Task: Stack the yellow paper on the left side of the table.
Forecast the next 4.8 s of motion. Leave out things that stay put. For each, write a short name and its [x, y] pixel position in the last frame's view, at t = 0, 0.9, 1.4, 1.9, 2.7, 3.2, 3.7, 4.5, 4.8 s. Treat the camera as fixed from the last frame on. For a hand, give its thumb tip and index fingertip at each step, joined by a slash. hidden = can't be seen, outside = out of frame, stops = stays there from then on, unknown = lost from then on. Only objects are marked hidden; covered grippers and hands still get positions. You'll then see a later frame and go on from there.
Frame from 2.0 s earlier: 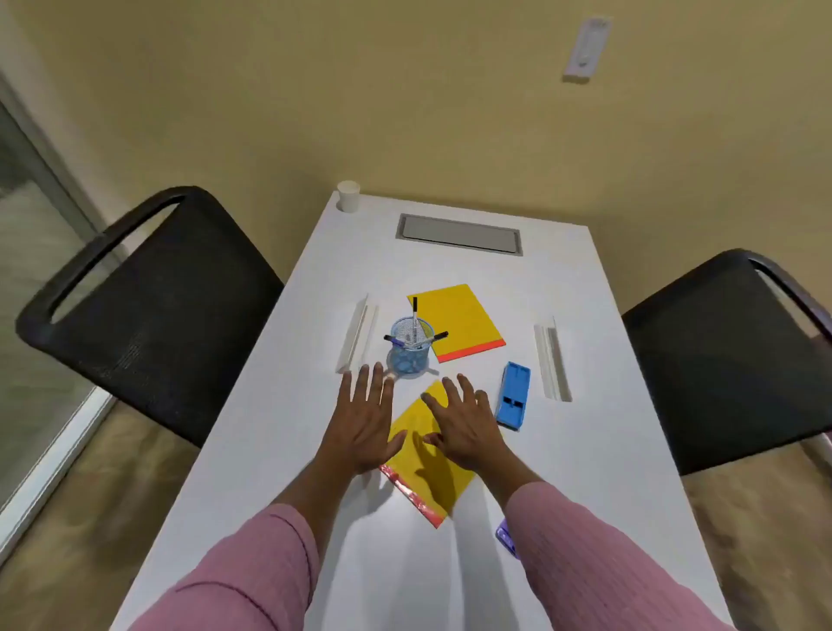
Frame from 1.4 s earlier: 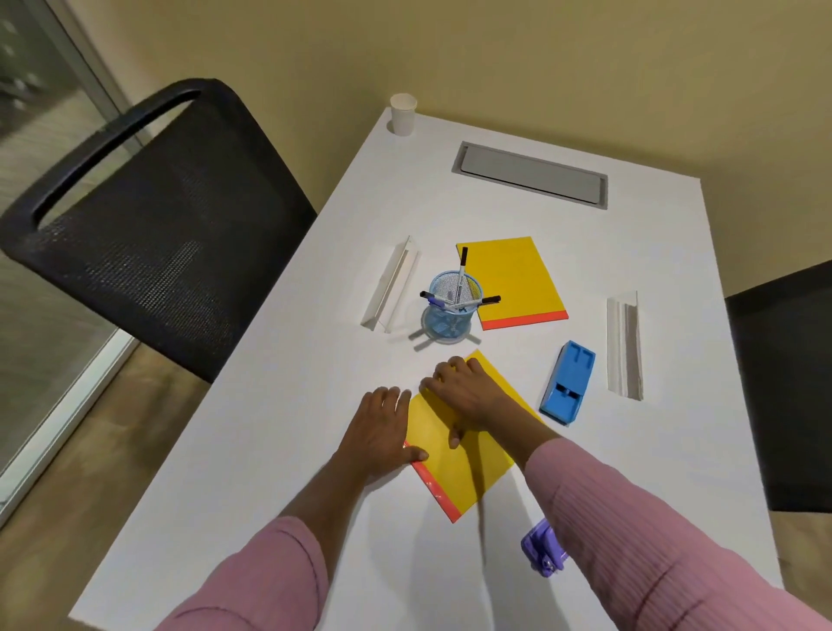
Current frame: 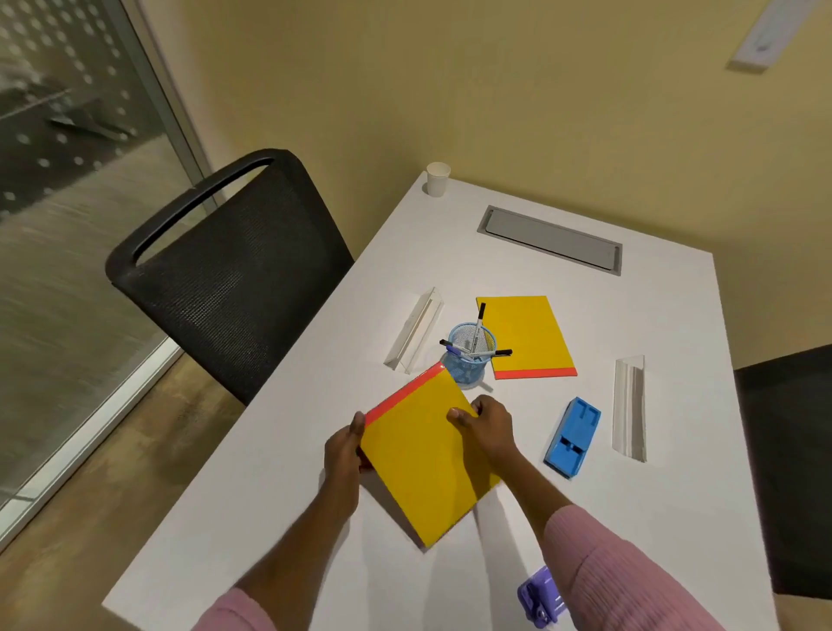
yellow notepad with red binding: [430, 454] [131, 405] outside outside [140, 60] [283, 51] [399, 75] [482, 154] [483, 174]
left hand: [359, 416]/[376, 437] [91, 373]/[95, 370] outside outside [144, 36]/[161, 31] [279, 15]/[302, 20] [405, 46]/[423, 43] [495, 153]/[510, 148] [493, 181]/[505, 176]
right hand: [449, 407]/[473, 418] [220, 385]/[239, 374] outside outside/[54, 174] [167, 65]/[207, 68] [304, 59]/[334, 78] [414, 81]/[435, 103] [486, 166]/[497, 183] [485, 189]/[495, 202]

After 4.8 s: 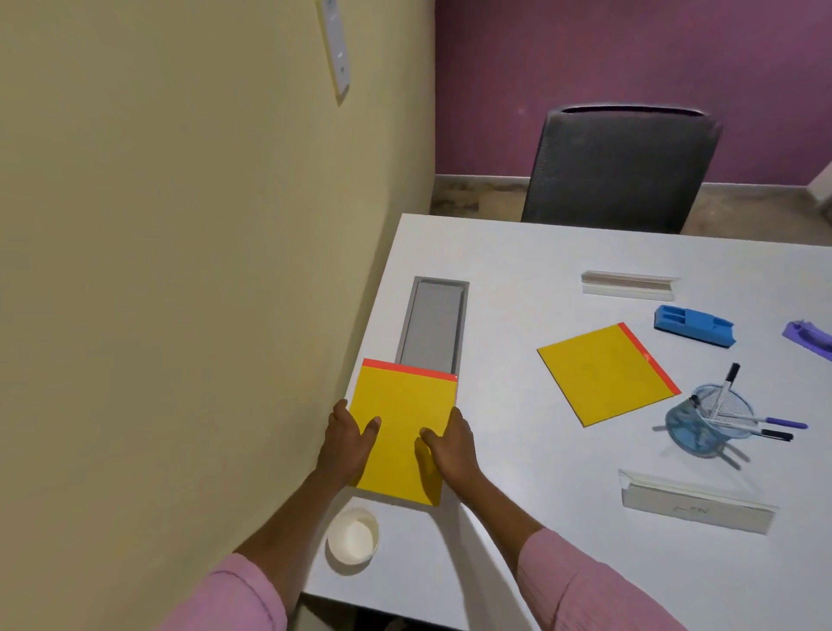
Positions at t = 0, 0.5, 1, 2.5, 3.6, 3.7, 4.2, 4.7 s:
yellow notepad with red binding: [402, 431] [391, 434] [389, 440] [402, 382] stops
yellow notepad with red binding: [607, 373] [607, 373] [607, 373] [613, 366] [592, 355] [579, 354] [477, 364] [407, 411]
left hand: [378, 419]/[344, 403] [375, 431]/[342, 426] [373, 439]/[345, 438] [578, 365]/[554, 337] [572, 349]/[535, 328] [557, 346]/[523, 326] [449, 354]/[424, 350] [381, 404]/[355, 400]
right hand: [421, 427]/[435, 411] [403, 443]/[422, 421] [403, 454]/[428, 427] [600, 385]/[641, 393] [600, 371]/[612, 368] [590, 371]/[604, 367] [506, 371]/[504, 368] [437, 413]/[439, 406]

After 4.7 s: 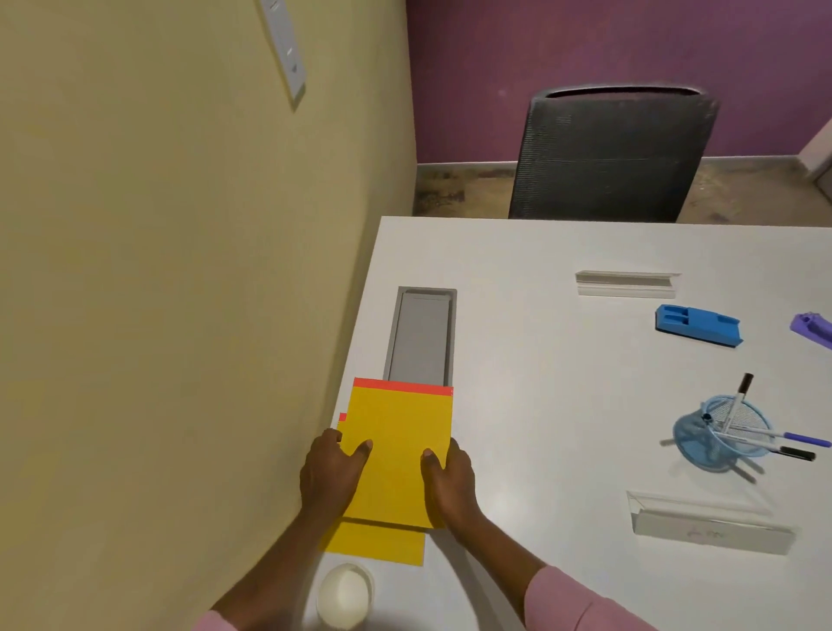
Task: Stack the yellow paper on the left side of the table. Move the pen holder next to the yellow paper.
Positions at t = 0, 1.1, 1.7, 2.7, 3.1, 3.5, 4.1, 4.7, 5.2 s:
yellow notepad with red binding: [395, 451] [379, 491] [378, 487] [382, 492] [389, 460] stops
left hand: [368, 440]/[340, 435] [351, 476]/[328, 484] [350, 475]/[328, 479] [387, 460]/[358, 430] [479, 440]/[454, 397] [629, 439]/[606, 386] [737, 441]/[710, 383] [726, 431]/[716, 415] [726, 417]/[712, 404]
right hand: [429, 448]/[431, 438] [407, 487]/[423, 482] [406, 479]/[430, 467] [427, 479]/[453, 467] [500, 471]/[538, 454] [663, 468]/[709, 463] [789, 468]/[827, 474] [754, 446]/[765, 452] [736, 441]/[728, 436]

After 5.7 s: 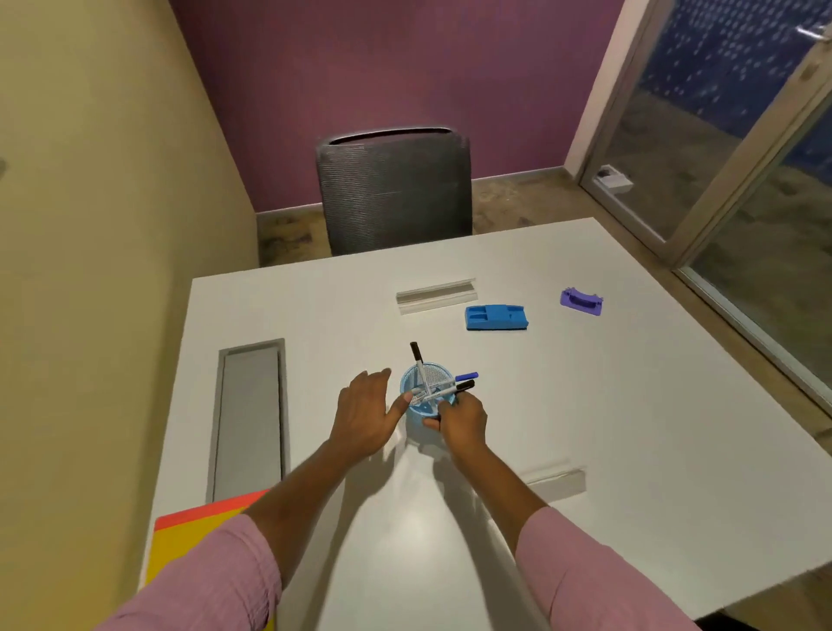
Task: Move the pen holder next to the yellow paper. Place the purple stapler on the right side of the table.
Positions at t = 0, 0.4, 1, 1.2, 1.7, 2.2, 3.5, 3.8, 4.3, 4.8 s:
blue mesh pen holder with pens: [428, 393] [329, 405] [239, 443] [222, 456] [203, 465] [198, 467] stops
left hand: [406, 391]/[385, 374] [285, 445]/[266, 406] [221, 502]/[190, 459] [216, 511]/[193, 470] [207, 520]/[173, 485] [204, 521]/[168, 488] [412, 526]/[369, 459] [611, 594]/[550, 503] outside outside
right hand: [444, 407]/[437, 397] [347, 418]/[340, 415] [246, 448]/[250, 440] [229, 458]/[233, 449] [213, 463]/[217, 460] [202, 468]/[211, 462] [445, 504]/[497, 456] [696, 581]/[745, 524] outside outside

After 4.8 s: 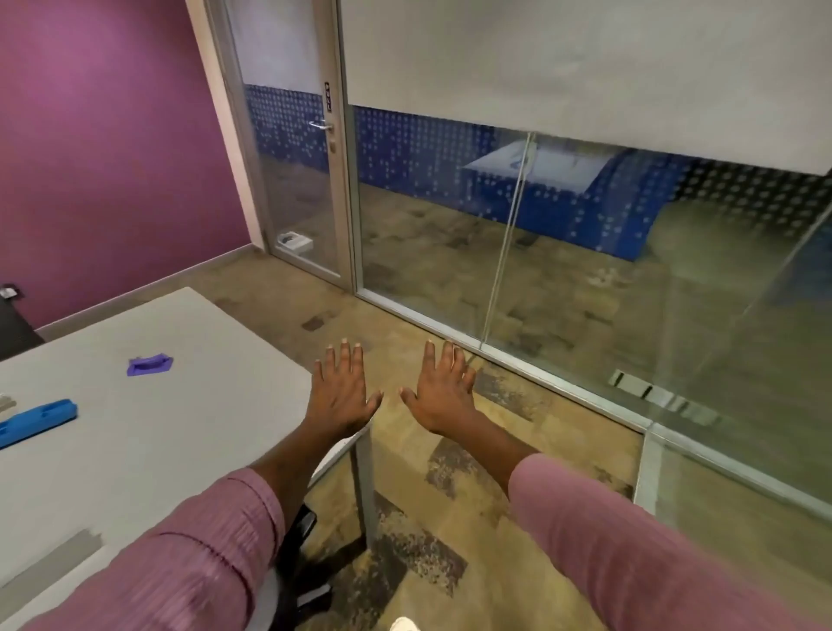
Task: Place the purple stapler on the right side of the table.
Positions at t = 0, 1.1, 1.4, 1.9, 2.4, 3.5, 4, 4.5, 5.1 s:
purple stapler: [150, 364] [150, 364] [150, 364] [150, 364] hidden [150, 368] [151, 368] [121, 358] [31, 264]
left hand: [381, 389]/[353, 348] [363, 234]/[337, 222] [311, 229]/[283, 222] [214, 228]/[178, 228] [135, 264]/[94, 267] [159, 352]/[135, 380] [158, 353]/[144, 373] [121, 338]/[114, 369] [32, 249]/[33, 258]
right hand: [399, 386]/[430, 343] [372, 223]/[374, 206] [320, 220]/[316, 204] [217, 228]/[202, 211] [136, 254]/[103, 238] [146, 351]/[115, 369] [136, 357]/[128, 364] [113, 339]/[109, 341] [36, 254]/[30, 255]

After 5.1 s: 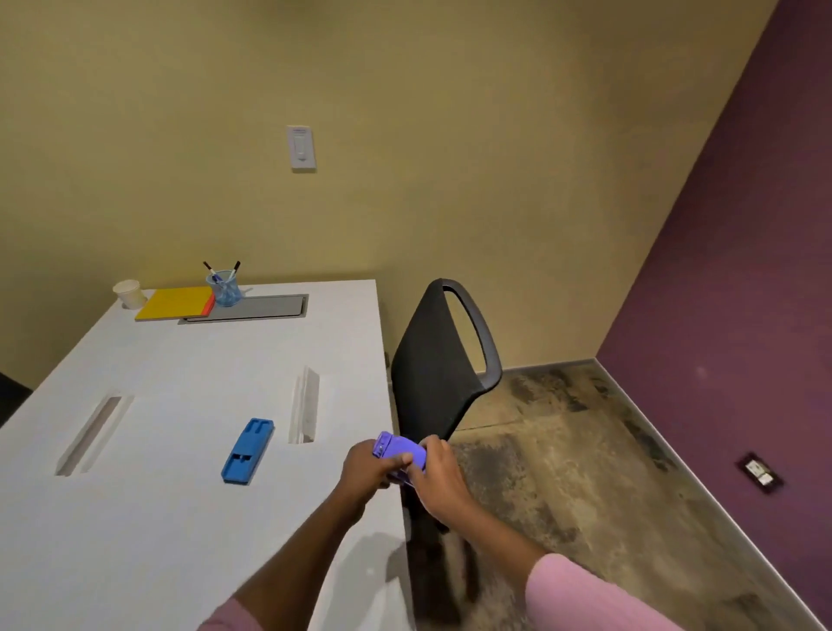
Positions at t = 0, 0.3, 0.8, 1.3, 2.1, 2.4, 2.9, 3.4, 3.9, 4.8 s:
purple stapler: [399, 453] [543, 420] [640, 340] [594, 266] [489, 218] [443, 221] [362, 239] [299, 266] [263, 294] [250, 299]
left hand: [411, 453]/[405, 455] [556, 426]/[546, 423] [649, 339]/[637, 332] [599, 262]/[591, 254] [488, 211]/[475, 218] [443, 216]/[435, 222] [363, 227]/[347, 241] [308, 251]/[278, 263] [282, 291]/[255, 295] [269, 299]/[243, 300]
right hand: [411, 458]/[418, 452] [547, 436]/[555, 420] [637, 352]/[634, 360] [600, 273]/[599, 267] [487, 211]/[482, 216] [441, 215]/[437, 218] [362, 232]/[358, 234] [300, 261]/[296, 260] [261, 288]/[259, 290] [246, 289]/[250, 292]

